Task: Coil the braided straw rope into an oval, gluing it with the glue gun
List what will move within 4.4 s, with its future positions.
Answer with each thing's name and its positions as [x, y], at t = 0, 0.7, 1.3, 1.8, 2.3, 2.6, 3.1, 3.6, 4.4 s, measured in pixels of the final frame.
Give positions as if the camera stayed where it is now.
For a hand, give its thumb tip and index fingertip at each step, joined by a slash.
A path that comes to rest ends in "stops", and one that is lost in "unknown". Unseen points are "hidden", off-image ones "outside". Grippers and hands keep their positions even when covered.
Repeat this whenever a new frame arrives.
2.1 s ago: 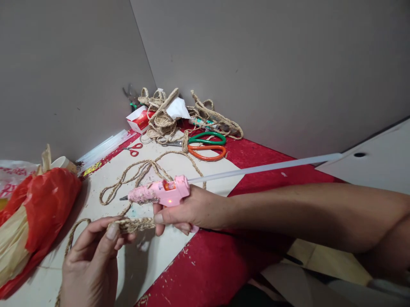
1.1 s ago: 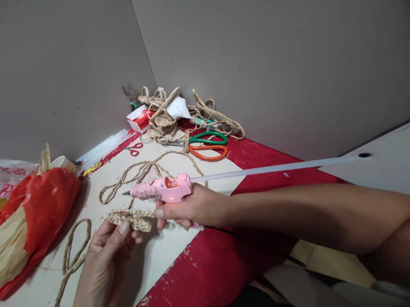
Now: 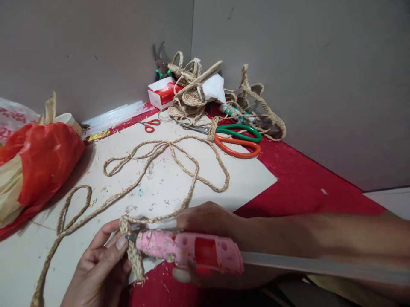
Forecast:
pink glue gun: [186, 250] [187, 249] [187, 247] [187, 248] [189, 251] [189, 254] [190, 256] [191, 259] [191, 264]
braided straw rope coil: [133, 249] [137, 250] [137, 250] [136, 250] [135, 249] [135, 248] [133, 247] [132, 245] [129, 240]
left hand: [134, 241]/[122, 224] [133, 240]/[126, 225] [134, 239]/[126, 226] [131, 238]/[127, 224] [135, 239]/[124, 221] [133, 240]/[125, 220] [131, 239]/[124, 218] [132, 239]/[121, 221] [126, 238]/[117, 218]
right hand: [176, 290]/[199, 262] [190, 266]/[194, 248] [192, 258]/[200, 243] [191, 258]/[203, 246] [193, 261]/[205, 247] [193, 265]/[207, 248] [193, 262]/[207, 248] [199, 268]/[210, 252] [202, 276]/[212, 255]

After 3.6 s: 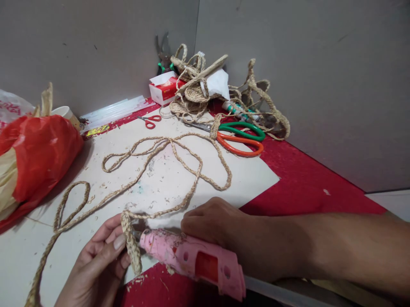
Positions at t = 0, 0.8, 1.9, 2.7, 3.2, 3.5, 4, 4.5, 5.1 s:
pink glue gun: [192, 258] [193, 263] [194, 283] [185, 247] stops
braided straw rope coil: [131, 243] [129, 238] [105, 228] [84, 286] hidden hidden [197, 207] [199, 204] [193, 196]
left hand: [131, 236]/[120, 218] [125, 235]/[116, 215] [105, 224]/[97, 205] unknown
right hand: [200, 267]/[212, 251] [203, 275]/[214, 254] [204, 283]/[210, 265] unknown

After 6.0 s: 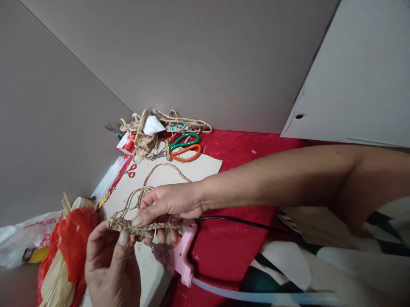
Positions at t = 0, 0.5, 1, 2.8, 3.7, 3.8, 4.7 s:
braided straw rope coil: [130, 228] [133, 239] [133, 243] [105, 254] [117, 249] [116, 251] [126, 236]
left hand: [125, 228]/[109, 222] [110, 239]/[114, 224] [129, 248]/[120, 236] [109, 254]/[89, 250] [128, 245]/[111, 238] [127, 247]/[110, 240] [136, 237]/[127, 221]
right hand: [134, 235]/[145, 223] [135, 239]/[146, 237] [137, 237]/[147, 240] [145, 234]/[123, 223] [144, 244]/[139, 230] [143, 246]/[139, 230] [141, 238]/[137, 227]

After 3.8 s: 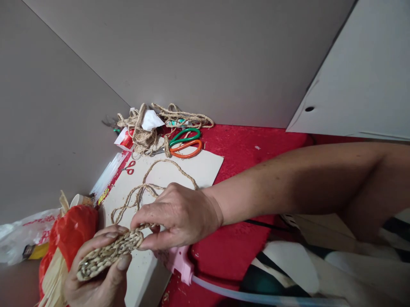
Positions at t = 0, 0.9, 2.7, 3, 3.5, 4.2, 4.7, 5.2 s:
pink glue gun: [179, 259] [179, 259] [154, 287] [124, 259] [135, 244] [166, 287] [160, 256] [161, 253]
braided straw rope coil: [110, 255] [121, 238] [100, 278] [102, 284] [101, 289] [116, 280] [126, 273] [127, 273]
left hand: [122, 249]/[104, 243] [131, 239]/[123, 222] [95, 279]/[103, 259] [98, 284]/[107, 264] [108, 284]/[108, 278] [120, 277]/[122, 272] [130, 272]/[131, 270] [132, 272]/[134, 275]
right hand: [138, 250]/[135, 232] [137, 240]/[133, 227] outside [120, 301]/[130, 285] [139, 271]/[140, 258] outside/[177, 292] [164, 282]/[170, 264] [165, 276]/[173, 254]

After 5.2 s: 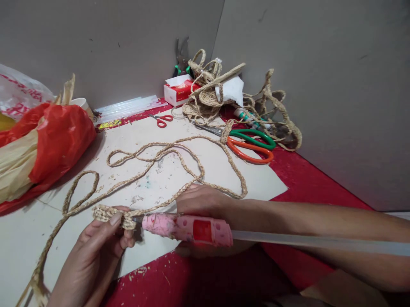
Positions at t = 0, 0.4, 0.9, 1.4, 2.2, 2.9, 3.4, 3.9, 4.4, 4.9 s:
pink glue gun: [187, 229] [186, 228] [186, 222] [186, 220] [185, 219] [186, 221] [188, 223] [189, 225] stops
left hand: [124, 220]/[120, 222] [126, 217]/[129, 211] [125, 221]/[125, 211] [126, 222]/[125, 210] [130, 219]/[129, 212] [125, 222]/[127, 215] [120, 220]/[123, 206] [122, 221]/[124, 208] [121, 223]/[119, 215] [115, 223]/[111, 210]
right hand: [181, 257]/[195, 237] [179, 256]/[196, 235] [180, 254]/[193, 234] [178, 253]/[194, 234] [175, 249]/[193, 234] [176, 248]/[195, 234] [178, 248]/[197, 237] [179, 251]/[199, 236] [179, 253]/[196, 239] [180, 254]/[200, 238]

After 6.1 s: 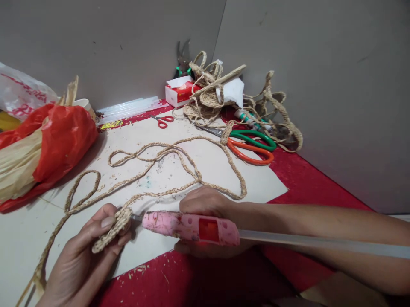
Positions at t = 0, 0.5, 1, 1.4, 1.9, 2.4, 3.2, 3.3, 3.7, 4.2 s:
pink glue gun: [191, 228] [192, 228] [192, 236] [188, 239] [189, 234] [191, 262] [171, 248] stops
braided straw rope coil: [113, 230] [112, 233] [117, 230] [120, 232] [120, 231] [116, 228] [72, 237] [72, 253] [63, 266] [78, 247]
left hand: [118, 223]/[112, 213] [119, 226]/[110, 209] [123, 224]/[115, 201] [125, 229]/[116, 205] [125, 229]/[113, 205] [120, 225]/[111, 203] [75, 246]/[50, 230] [79, 261]/[48, 243] [71, 268]/[51, 255] [94, 245]/[68, 233]
right hand: [180, 253]/[201, 238] [181, 254]/[199, 235] [181, 259]/[178, 240] [179, 252]/[185, 239] [183, 237]/[197, 234] [200, 257]/[208, 244] [147, 262]/[97, 223] [136, 241]/[82, 227] [116, 218]/[106, 221] [114, 224]/[141, 209]

